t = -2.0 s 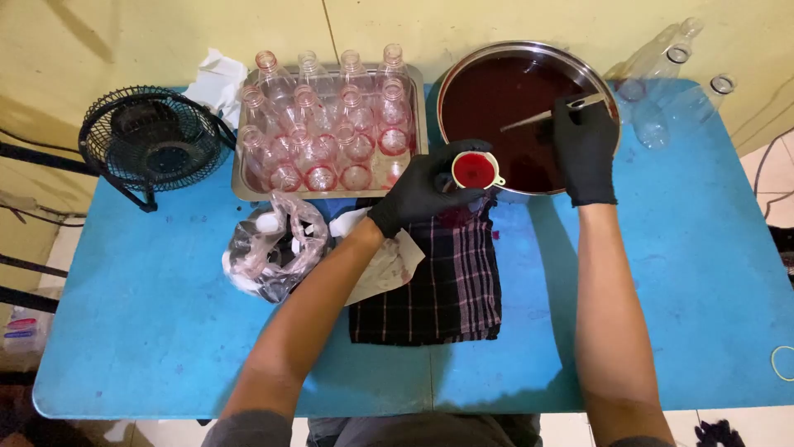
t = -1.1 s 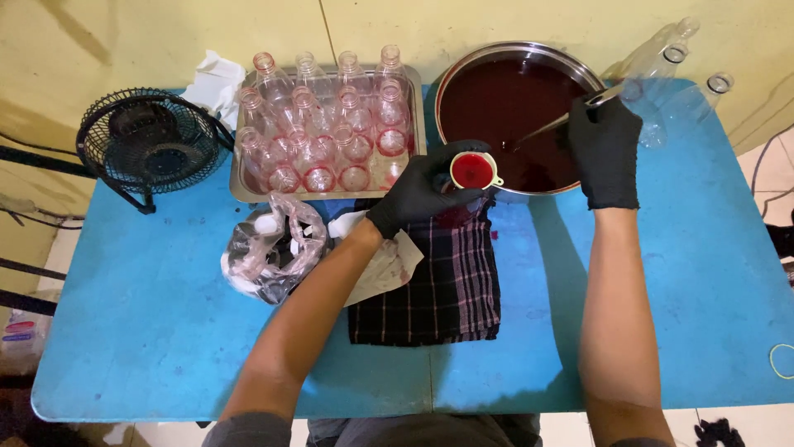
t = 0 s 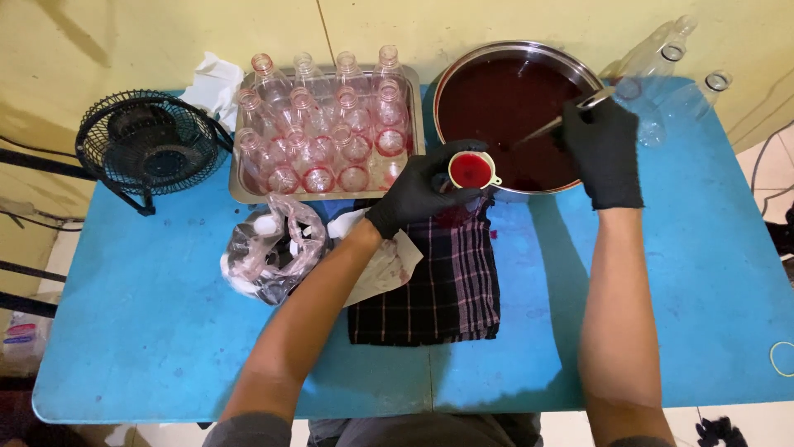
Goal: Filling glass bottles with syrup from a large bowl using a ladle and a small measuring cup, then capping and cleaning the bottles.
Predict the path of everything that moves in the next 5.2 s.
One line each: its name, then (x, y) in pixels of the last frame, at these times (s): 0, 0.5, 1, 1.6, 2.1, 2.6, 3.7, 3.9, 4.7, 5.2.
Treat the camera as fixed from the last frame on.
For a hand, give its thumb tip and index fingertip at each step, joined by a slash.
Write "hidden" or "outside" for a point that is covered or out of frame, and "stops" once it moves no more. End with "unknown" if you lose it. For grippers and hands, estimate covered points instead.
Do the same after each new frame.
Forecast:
metal ladle: (551, 125) (531, 116) (546, 109) (561, 109) (554, 131) (528, 116) (562, 130) (552, 114) (542, 113) (572, 117)
right hand: (574, 107)/(566, 105) (552, 98)/(551, 129) (570, 98)/(562, 121) (588, 99)/(583, 115) (577, 111)/(578, 141) (548, 100)/(535, 133) (596, 104)/(589, 132) (579, 99)/(572, 128) (563, 100)/(547, 122) (585, 86)/(588, 137)

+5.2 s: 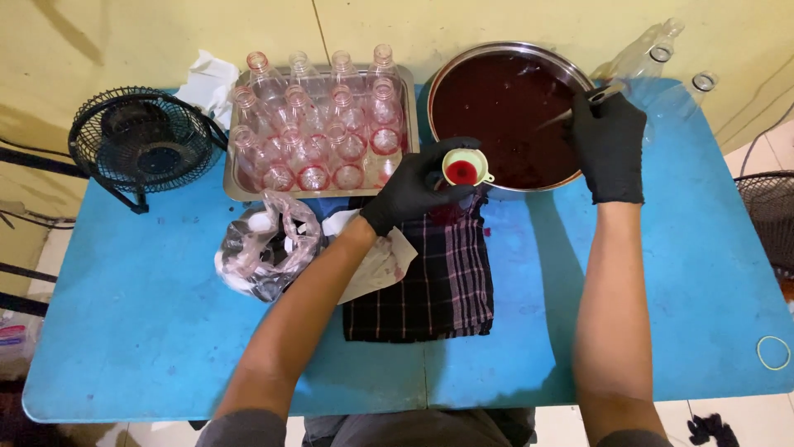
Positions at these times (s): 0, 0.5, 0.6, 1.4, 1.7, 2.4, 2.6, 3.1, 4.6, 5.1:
metal ladle: (563, 115) (532, 130) (547, 128) (524, 128) (546, 130) (554, 137) (556, 134) (582, 123) (560, 205) (608, 103)
right hand: (576, 85)/(579, 135) (545, 108)/(546, 134) (560, 109)/(561, 139) (536, 106)/(541, 138) (576, 116)/(568, 130) (596, 132)/(581, 145) (600, 134)/(593, 136) (641, 117)/(633, 120) (613, 254)/(593, 226) (664, 93)/(631, 110)

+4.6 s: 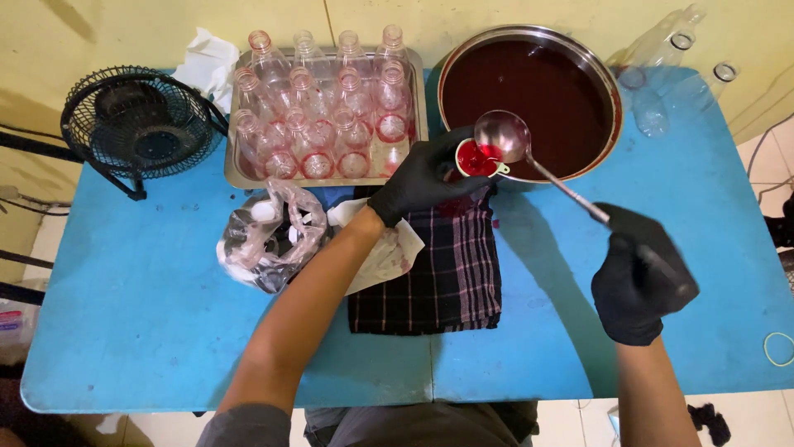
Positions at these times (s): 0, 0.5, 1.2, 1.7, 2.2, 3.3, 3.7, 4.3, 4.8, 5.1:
metal ladle: (577, 197) (636, 90) (535, 94) (555, 100) (562, 105) (538, 97) (568, 100) (559, 110) (536, 105) (552, 109)
right hand: (631, 248)/(610, 220) (699, 80)/(659, 98) (565, 75)/(564, 105) (585, 81)/(585, 89) (586, 84)/(588, 117) (560, 84)/(544, 114) (593, 78)/(609, 116) (587, 88)/(588, 121) (560, 85)/(541, 108) (582, 90)/(573, 115)

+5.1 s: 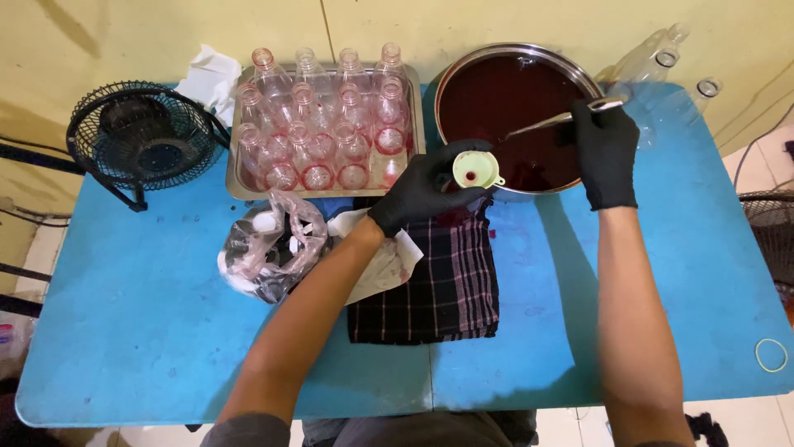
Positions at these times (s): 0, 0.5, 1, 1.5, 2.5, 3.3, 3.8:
metal ladle: (546, 123) (561, 130) (576, 129) (606, 128) (594, 154) (589, 83) (534, 98)
right hand: (574, 105)/(566, 129) (608, 123)/(599, 127) (631, 119)/(620, 121) (672, 114)/(653, 127) (664, 156)/(655, 162) (630, 57)/(625, 67) (559, 77)/(540, 105)

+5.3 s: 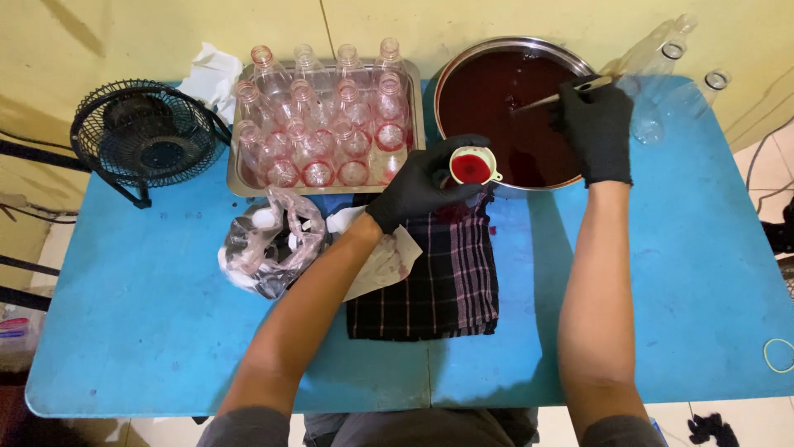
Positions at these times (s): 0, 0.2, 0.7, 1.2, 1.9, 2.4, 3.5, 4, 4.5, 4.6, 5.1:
metal ladle: (546, 101) (523, 106) (556, 108) (528, 121) (519, 113) (547, 106) (523, 118) (553, 102) (539, 110) (540, 113) (550, 119)
right hand: (566, 86)/(556, 116) (543, 93)/(534, 126) (578, 89)/(591, 130) (545, 103)/(553, 136) (541, 95)/(530, 127) (566, 89)/(555, 117) (537, 97)/(544, 126) (575, 82)/(574, 92) (574, 102)/(563, 106) (582, 101)/(572, 104) (591, 115)/(578, 119)

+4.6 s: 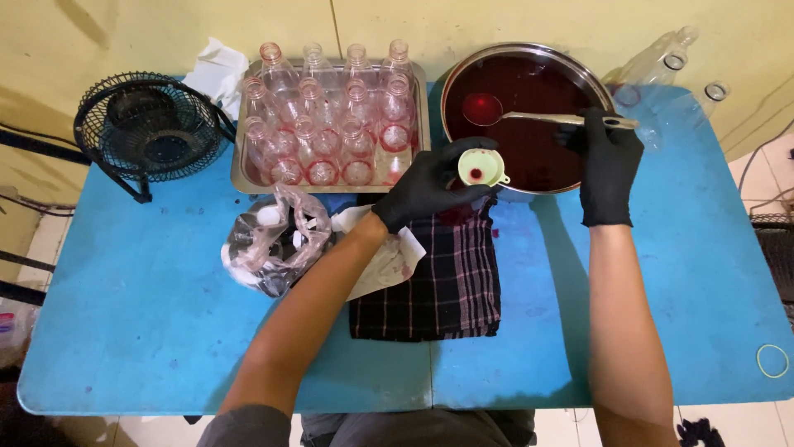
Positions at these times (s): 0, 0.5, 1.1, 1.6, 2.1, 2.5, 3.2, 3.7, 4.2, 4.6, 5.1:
metal ladle: (546, 118) (556, 125) (601, 119) (607, 144) (599, 158) (572, 201) (542, 98) (528, 113) (548, 105) (537, 125) (533, 107)
right hand: (588, 108)/(577, 110) (597, 122)/(583, 125) (652, 110)/(646, 117) (668, 136)/(654, 145) (664, 159)/(653, 163) (616, 231)/(609, 222) (575, 77)/(558, 108) (543, 94)/(543, 125) (571, 89)/(565, 108) (552, 104)/(553, 131) (547, 98)/(548, 126)

